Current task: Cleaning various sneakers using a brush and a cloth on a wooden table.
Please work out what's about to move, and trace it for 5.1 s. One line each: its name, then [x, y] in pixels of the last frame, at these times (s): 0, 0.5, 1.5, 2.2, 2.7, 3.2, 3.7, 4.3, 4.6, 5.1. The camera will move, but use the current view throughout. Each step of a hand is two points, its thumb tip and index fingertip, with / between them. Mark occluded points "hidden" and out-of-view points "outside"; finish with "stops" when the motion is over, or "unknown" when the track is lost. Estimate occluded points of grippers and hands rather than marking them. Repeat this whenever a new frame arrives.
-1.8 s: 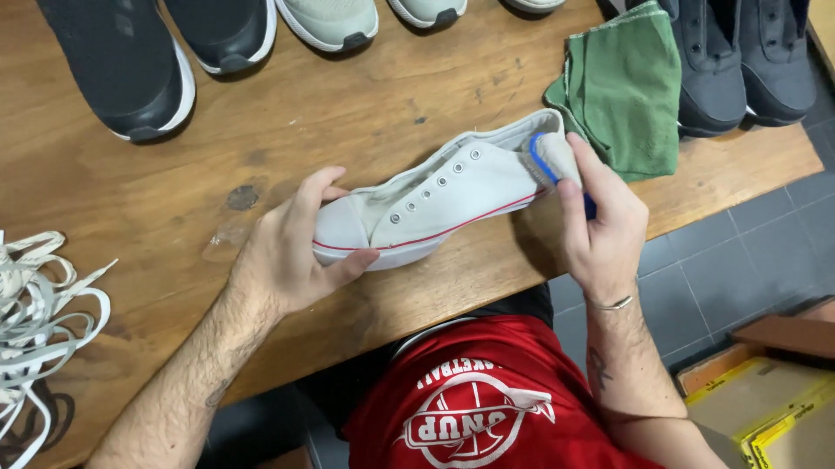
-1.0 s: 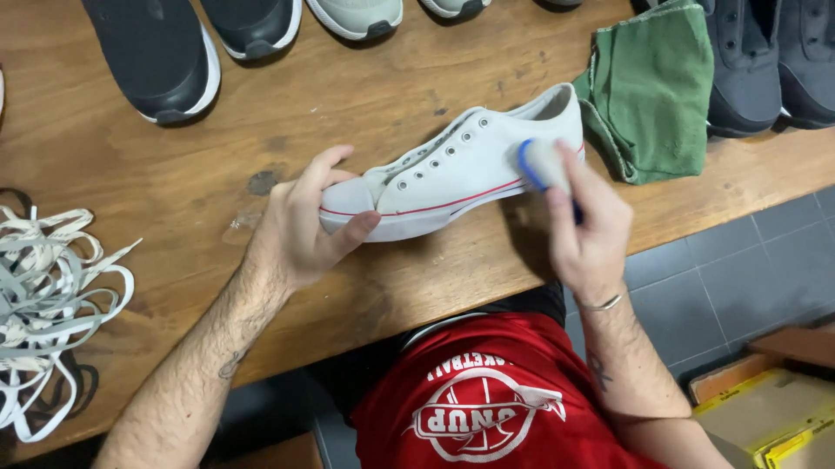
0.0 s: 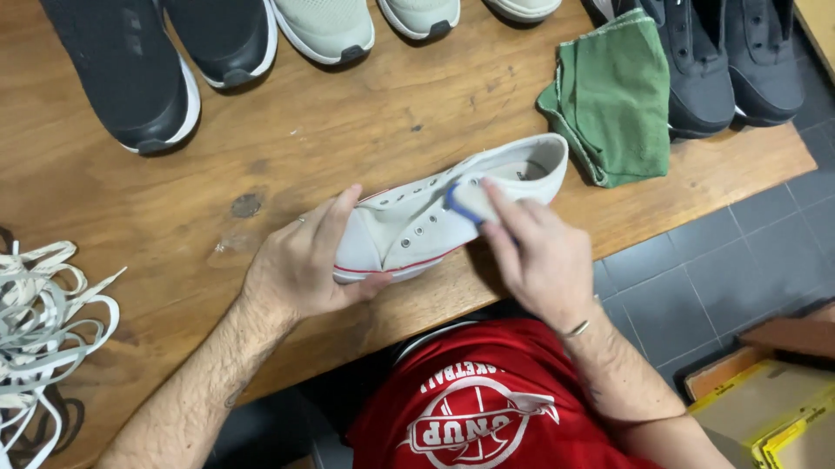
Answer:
white canvas sneaker with red trim: [446, 212] [460, 215] [460, 206] [460, 208] [472, 201] [471, 199] [471, 214] [463, 231] [458, 231] [450, 211]
blue and white scrub brush: [479, 206] [423, 277] [406, 247] [447, 228] [427, 216] [419, 223] [451, 277] [406, 221] [394, 220] [373, 249]
left hand: [395, 278]/[362, 187] [403, 284]/[374, 195] [402, 292]/[371, 207] [401, 280]/[369, 191] [411, 277]/[378, 196] [412, 275]/[378, 197] [415, 278]/[388, 197] [416, 299]/[380, 186] [404, 302]/[370, 180] [391, 295]/[342, 160]
right hand: [490, 225]/[484, 185] [437, 288]/[415, 254] [426, 260]/[402, 223] [473, 244]/[454, 200] [444, 238]/[430, 189] [454, 248]/[415, 200] [477, 291]/[452, 244] [420, 235]/[402, 222] [404, 232]/[390, 209] [377, 262]/[363, 242]

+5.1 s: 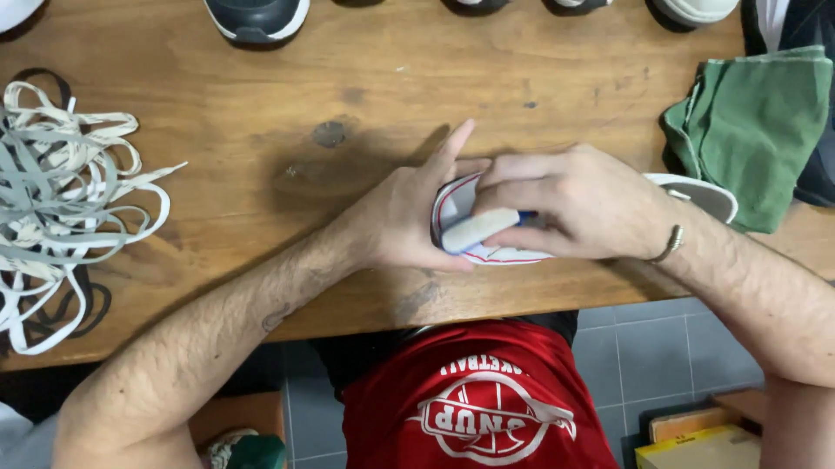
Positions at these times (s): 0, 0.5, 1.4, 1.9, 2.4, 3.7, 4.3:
white canvas sneaker with red trim: [574, 211] [575, 212] [586, 212] [586, 212] [586, 212] [581, 138] [587, 153]
blue and white scrub brush: [485, 228] [505, 249] [661, 278] [650, 264] [694, 268] [615, 226] [606, 212]
left hand: [470, 278]/[472, 120] [491, 278]/[487, 135] unknown
right hand: [487, 243]/[474, 216] [509, 260]/[494, 241] [654, 293]/[664, 267] [638, 274]/[654, 250] [684, 265]/[706, 243] [624, 234]/[651, 214] [616, 215]/[640, 194]

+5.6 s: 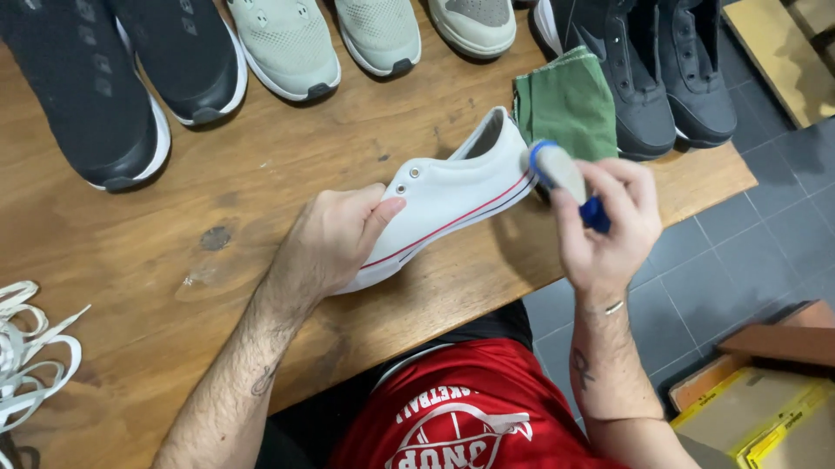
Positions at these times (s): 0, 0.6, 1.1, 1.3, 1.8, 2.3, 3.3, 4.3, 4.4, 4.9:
white canvas sneaker with red trim: [431, 208] [434, 210] [443, 225] [446, 236] [474, 177] [427, 152] [433, 165] [403, 207] [413, 201] [442, 177]
blue and white scrub brush: [562, 179] [566, 210] [558, 210] [567, 230] [609, 213] [546, 235] [543, 206] [516, 288] [570, 216] [627, 170]
left hand: [401, 196]/[364, 230] [395, 213]/[361, 238] [403, 235]/[381, 248] [408, 211]/[439, 249] [509, 148]/[538, 142] [400, 131]/[421, 84] [419, 165]/[445, 122] [410, 226]/[379, 170] [418, 230]/[380, 153] [440, 195]/[432, 135]
right hand: [553, 189]/[568, 169] [538, 226]/[545, 151] [496, 235]/[525, 151] [492, 264]/[536, 158] [515, 238]/[549, 137] [571, 293]/[551, 161] [531, 231]/[548, 192] [536, 296]/[540, 250] [562, 258]/[565, 218] [617, 202]/[626, 174]

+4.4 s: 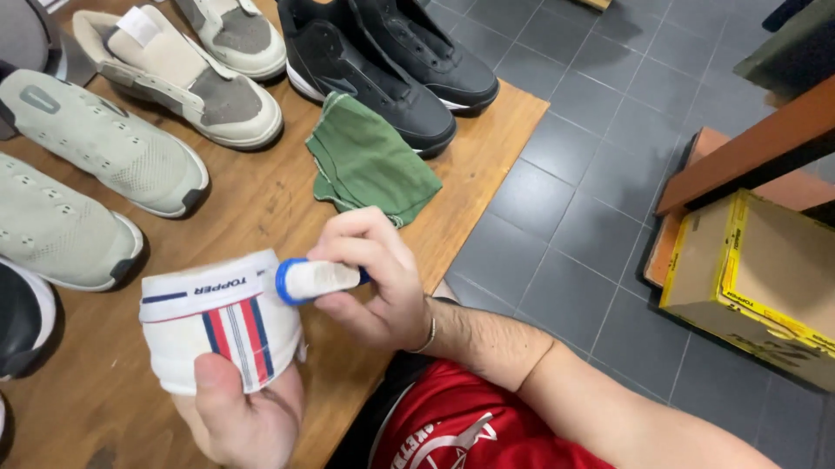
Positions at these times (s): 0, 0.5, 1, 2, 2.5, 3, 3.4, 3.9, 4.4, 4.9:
white canvas sneaker with red trim: [219, 326] [214, 298] [164, 313] [181, 295] [81, 301] outside [4, 312] outside [53, 303] [93, 291]
blue and white scrub brush: [317, 279] [350, 207] [323, 279] [293, 300] [243, 288] [167, 314] [56, 338] [108, 348] [182, 300] [206, 299]
left hand: [198, 371]/[156, 308] [187, 337]/[186, 267] [184, 318]/[226, 281] [171, 304]/[182, 242] outside/[16, 257] outside outside outside outside [1, 321]/[48, 243]
right hand: [325, 322]/[320, 279] [354, 239]/[358, 205] [323, 294]/[327, 255] [293, 327]/[289, 273] [240, 304]/[233, 267] [179, 331]/[174, 301] [73, 368]/[69, 320] [112, 368]/[108, 329] [188, 315]/[184, 281] [221, 307]/[204, 277]

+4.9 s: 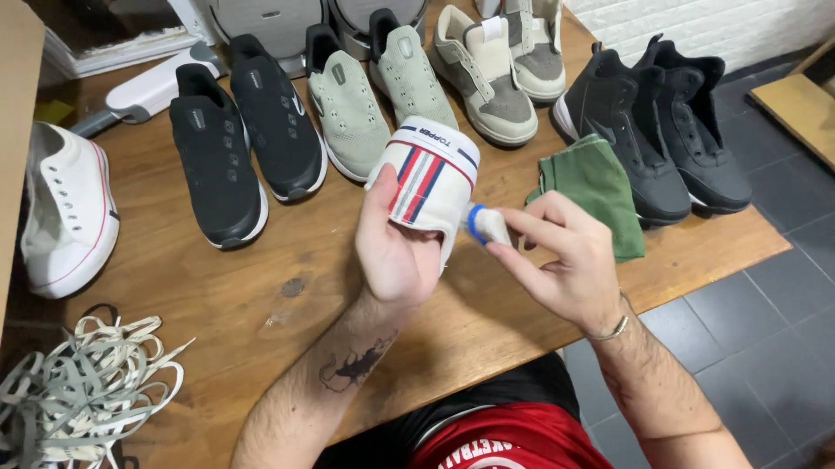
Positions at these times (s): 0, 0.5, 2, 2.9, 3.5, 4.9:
white canvas sneaker with red trim: [425, 182] [460, 210] [469, 215] [512, 278] [412, 258] [407, 264]
blue and white scrub brush: [488, 227] [528, 221] [538, 268] [610, 329] [475, 336] [445, 360]
left hand: [389, 170]/[419, 142] [464, 206]/[489, 183] [475, 215]/[498, 188] [521, 347]/[520, 337] [432, 339]/[410, 342] [422, 338]/[402, 351]
right hand: [491, 238]/[499, 212] [525, 241]/[543, 206] [541, 284]/[555, 253] [614, 342]/[611, 310] [482, 347]/[473, 327] [455, 373]/[445, 363]

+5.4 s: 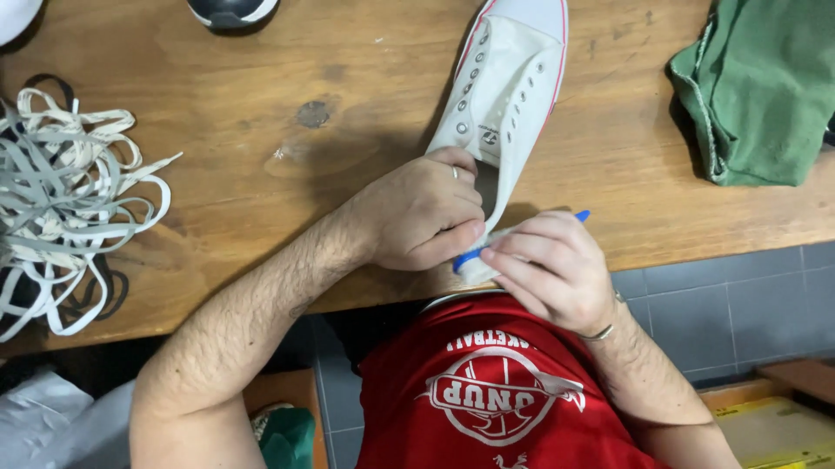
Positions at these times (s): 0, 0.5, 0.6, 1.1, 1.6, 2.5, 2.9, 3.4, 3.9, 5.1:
blue and white scrub brush: [488, 258] [498, 260] [521, 247] [513, 255] [492, 265] [588, 156] [559, 133] [522, 169] [558, 131] [529, 127]
left hand: [487, 226]/[451, 240] [484, 227]/[451, 243] [485, 229]/[451, 242] [489, 234]/[451, 245] [496, 235]/[451, 247] [479, 225]/[490, 195] [461, 196]/[480, 154] [452, 192]/[464, 155] [449, 188]/[464, 148] [457, 215]/[465, 129]
right hand: [500, 275]/[490, 260] [509, 274]/[498, 260] [524, 267]/[518, 250] [517, 273]/[508, 255] [506, 278]/[492, 261] [585, 163]/[591, 139] [551, 145]/[557, 121] [524, 173]/[526, 146] [549, 145]/[555, 127] [528, 139]/[530, 114]

